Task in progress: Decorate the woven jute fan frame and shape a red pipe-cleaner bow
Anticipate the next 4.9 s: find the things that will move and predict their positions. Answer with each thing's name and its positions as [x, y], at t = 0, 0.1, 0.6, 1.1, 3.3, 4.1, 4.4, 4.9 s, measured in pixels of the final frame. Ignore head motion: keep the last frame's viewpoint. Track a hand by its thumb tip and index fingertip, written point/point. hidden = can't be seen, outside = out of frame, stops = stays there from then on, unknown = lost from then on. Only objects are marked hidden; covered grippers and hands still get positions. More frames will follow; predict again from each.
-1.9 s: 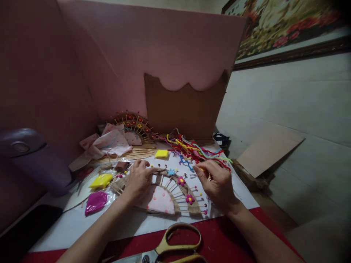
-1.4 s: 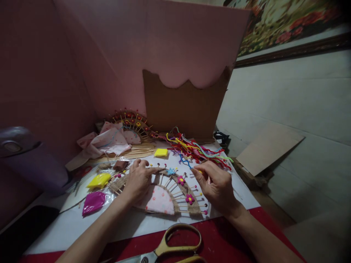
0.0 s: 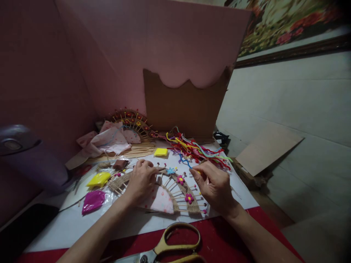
left hand: [154, 172]/[161, 172] [157, 174]/[160, 175] [158, 172]/[161, 176] [159, 161]/[156, 164] unknown

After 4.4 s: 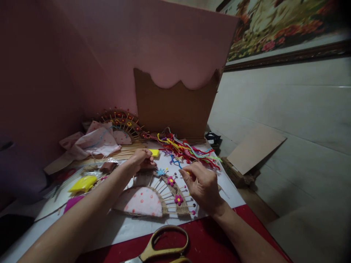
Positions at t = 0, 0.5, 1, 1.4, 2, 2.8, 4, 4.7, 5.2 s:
left hand: [155, 151]/[155, 155] [141, 143]/[141, 144] [100, 127]/[97, 129] [110, 125]/[107, 128] [177, 182]/[176, 193] [165, 194]/[164, 208] [164, 194]/[162, 211] [152, 182]/[149, 200] [174, 210]/[170, 201]
right hand: [183, 172]/[183, 174] [183, 173]/[183, 175] [182, 173]/[183, 175] [182, 173]/[183, 176] [186, 216]/[179, 208] [176, 188]/[176, 195] [185, 180]/[185, 185] [186, 172]/[185, 178] [171, 199]/[166, 203]

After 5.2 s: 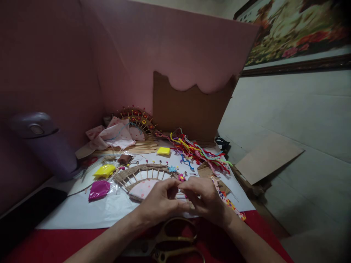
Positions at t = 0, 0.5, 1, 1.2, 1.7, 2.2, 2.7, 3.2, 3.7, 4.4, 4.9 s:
left hand: [188, 200]/[184, 192] [179, 181]/[181, 190] [177, 182]/[180, 182] [173, 180]/[176, 179] [184, 189]/[180, 197] [172, 174]/[172, 183] [189, 203]/[186, 194] [176, 177]/[175, 185] [177, 179]/[177, 187] [174, 177]/[171, 187] [179, 180]/[178, 188]
right hand: [185, 191]/[181, 193] [179, 201]/[174, 178] [182, 186]/[182, 192] [182, 185]/[182, 191] [188, 178]/[186, 187] [175, 192]/[174, 200] [178, 190]/[172, 193] [184, 179]/[178, 181] [177, 189]/[177, 194] [182, 185]/[174, 178] [181, 184]/[175, 178]

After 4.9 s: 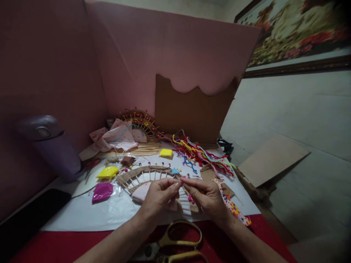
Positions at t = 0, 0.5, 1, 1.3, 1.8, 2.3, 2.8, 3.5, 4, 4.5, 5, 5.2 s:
left hand: [182, 183]/[181, 190] [177, 178]/[172, 189] [174, 175]/[174, 181] [176, 176]/[176, 183] [179, 183]/[172, 182] [181, 183]/[178, 184] [176, 178]/[173, 184] [185, 187]/[190, 182] [71, 129]/[39, 108] unknown
right hand: [185, 187]/[178, 181] [182, 190]/[177, 181] [186, 185]/[180, 183] [183, 189]/[177, 183] [184, 189]/[179, 185] [184, 187]/[180, 188] [183, 190]/[179, 187] [185, 184]/[185, 192] [195, 171]/[200, 190] [194, 172]/[198, 190] [193, 171]/[196, 184] [192, 171]/[196, 183]

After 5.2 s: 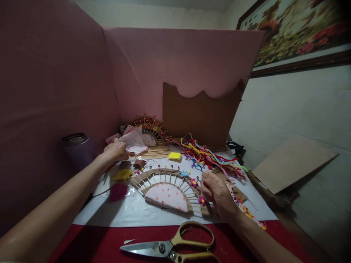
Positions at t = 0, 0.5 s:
left hand: [129, 157]/[126, 150] [131, 148]/[129, 148]

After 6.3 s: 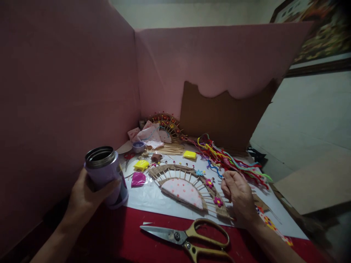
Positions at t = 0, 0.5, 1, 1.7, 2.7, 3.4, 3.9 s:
left hand: [117, 177]/[103, 161] [89, 160]/[89, 150] unknown
right hand: [225, 172]/[224, 179] [225, 172]/[224, 180] [219, 174]/[221, 186] [213, 177]/[211, 187] [229, 169]/[216, 172] [229, 171]/[220, 172] [230, 174]/[216, 176]

